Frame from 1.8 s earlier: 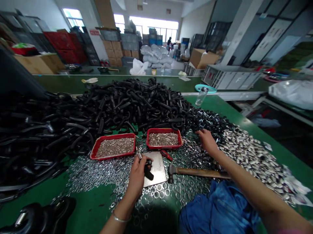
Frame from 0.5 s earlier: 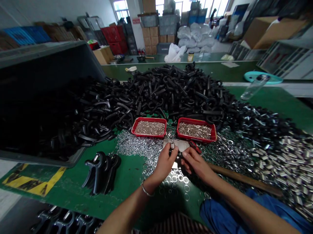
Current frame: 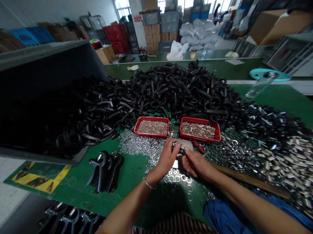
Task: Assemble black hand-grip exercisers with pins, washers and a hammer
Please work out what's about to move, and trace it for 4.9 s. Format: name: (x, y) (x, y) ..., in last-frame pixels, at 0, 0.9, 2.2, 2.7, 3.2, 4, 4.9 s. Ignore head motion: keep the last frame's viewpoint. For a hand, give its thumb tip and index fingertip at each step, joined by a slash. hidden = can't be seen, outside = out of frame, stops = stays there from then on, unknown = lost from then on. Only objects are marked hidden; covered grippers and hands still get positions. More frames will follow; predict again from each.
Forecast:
wooden-handled claw hammer: (234, 174) (234, 174) (233, 173) (222, 160) (223, 161) (208, 157) (223, 167)
black grip handle with spring housing: (181, 153) (181, 157) (179, 153) (181, 155) (184, 158) (181, 151) (184, 163)
small metal spring: (175, 144) (178, 146) (189, 151) (189, 151) hidden hidden hidden
left hand: (179, 144)/(180, 145) (182, 148)/(182, 150) (188, 129)/(189, 129) (180, 145)/(178, 147) (186, 151)/(185, 149) (187, 160)/(179, 140) (145, 109)/(144, 106)
right hand: (185, 149)/(183, 163) (187, 154)/(185, 160) (223, 172)/(221, 168) (217, 162)/(215, 160) (219, 162)/(215, 159) (201, 158)/(198, 153) (190, 149)/(185, 151)

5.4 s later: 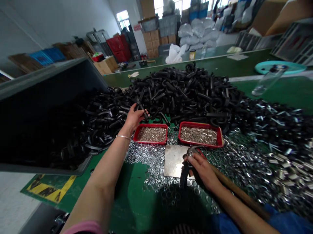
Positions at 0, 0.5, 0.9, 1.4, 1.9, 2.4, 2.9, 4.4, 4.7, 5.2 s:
black grip handle with spring housing: (185, 172) (187, 185) (189, 183) (187, 182) (182, 190) (179, 172) stops
black grip handle with hooked end: (142, 109) (173, 178) (175, 169) (177, 161) (175, 169) (177, 155) (177, 156) (179, 155) stops
left hand: (144, 113)/(140, 106) (176, 163)/(181, 167) (181, 163)/(183, 168) (181, 162)/(182, 164) (184, 181)/(178, 166) (183, 160)/(176, 155) (190, 132)/(189, 134) (179, 162)/(178, 162) stops
right hand: (188, 157)/(186, 162) (186, 164)/(188, 169) (186, 163)/(188, 168) (187, 163)/(189, 169) (176, 169)/(174, 171) (199, 135)/(198, 136) (198, 135)/(199, 136) (202, 186)/(195, 187) (199, 171)/(195, 170) (185, 153)/(186, 155)

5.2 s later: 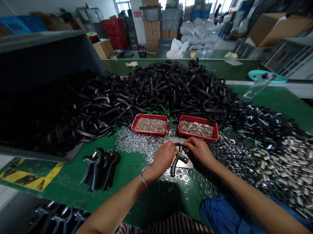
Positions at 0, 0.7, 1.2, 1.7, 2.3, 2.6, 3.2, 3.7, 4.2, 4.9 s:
wooden-handled claw hammer: (215, 160) hidden hidden hidden (213, 164) (214, 155) (209, 158) (224, 163) (248, 170) (248, 170)
black grip handle with spring housing: (176, 161) (176, 161) (176, 162) (176, 163) (176, 161) (176, 161) (178, 159) (179, 157) (171, 150) (173, 157)
black grip handle with hooked end: (178, 145) (178, 145) (178, 145) (178, 145) (179, 145) (178, 146) (175, 147) (175, 147) (181, 154) (182, 156)
red-handled screwdriver: hidden hidden hidden hidden hidden hidden hidden (200, 151) (200, 151) (193, 140)
left hand: (179, 151)/(176, 151) (179, 150)/(176, 150) (178, 150)/(176, 150) (179, 151)/(176, 150) (179, 151)/(177, 152) (181, 156)/(178, 154) (179, 161)/(176, 147) (179, 159)/(175, 144) (174, 152)/(173, 146) (177, 157)/(174, 147)
right hand: (185, 142)/(185, 145) (183, 142)/(183, 144) (184, 142)/(185, 142) (182, 143)/(184, 144) (205, 160)/(209, 160) (208, 157)/(205, 150) (203, 160)/(198, 153) (219, 163)/(216, 161) (212, 155)/(210, 154) (188, 141)/(189, 142)

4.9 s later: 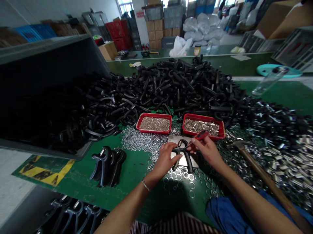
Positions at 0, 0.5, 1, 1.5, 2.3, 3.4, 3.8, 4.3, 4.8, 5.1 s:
red-handled screwdriver: (198, 138) (194, 140) (194, 129) (194, 139) (197, 130) (204, 136) (206, 149) hidden hidden hidden
left hand: (181, 156)/(179, 146) (181, 156)/(179, 146) (181, 157)/(179, 147) (181, 157)/(178, 146) (180, 158)/(180, 147) (180, 159)/(179, 147) (157, 126)/(158, 125) (149, 122)/(151, 123) (157, 135)/(157, 134) (181, 149)/(180, 149)
right hand: (193, 139)/(194, 140) (190, 140)/(191, 141) (191, 127)/(187, 133) (190, 140)/(190, 140) (193, 133)/(190, 136) (202, 135)/(198, 142) (199, 137)/(197, 137) (160, 125)/(160, 126) (161, 124)/(160, 124) (159, 122)/(159, 123)

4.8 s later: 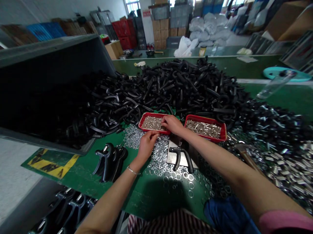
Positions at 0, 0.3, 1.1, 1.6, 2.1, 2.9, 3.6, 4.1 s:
black grip handle with hooked end: (187, 155) (188, 157) (190, 157) (187, 147) (186, 152) (189, 155) (193, 145) (195, 158)
left hand: (158, 135)/(159, 135) (182, 150)/(180, 150) (185, 157)/(187, 152) (186, 156)/(188, 156) (174, 152)/(174, 151) (179, 146)/(179, 147) unknown
right hand: (163, 124)/(162, 125) (161, 122)/(161, 123) (194, 154)/(193, 157) (189, 155)/(188, 159) (186, 158)/(187, 162) (200, 158)/(198, 158) (202, 159)/(196, 157) (206, 158)/(202, 160)

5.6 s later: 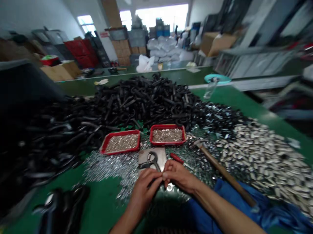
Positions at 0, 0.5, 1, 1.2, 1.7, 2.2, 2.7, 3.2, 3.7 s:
wooden-handled claw hammer: (221, 170) (214, 164) (216, 156) (190, 161) (172, 162) (177, 163) stops
black grip handle with spring housing: (147, 166) (147, 166) (147, 166) (147, 166) (147, 166) (147, 166) (146, 171) stops
right hand: (163, 176)/(165, 172) (201, 159)/(200, 155) (205, 154)/(205, 153) (180, 162)/(183, 166) (160, 164)/(164, 166) (164, 156)/(168, 163) (167, 159)/(169, 164) (166, 160)/(167, 163) (166, 158)/(167, 162)

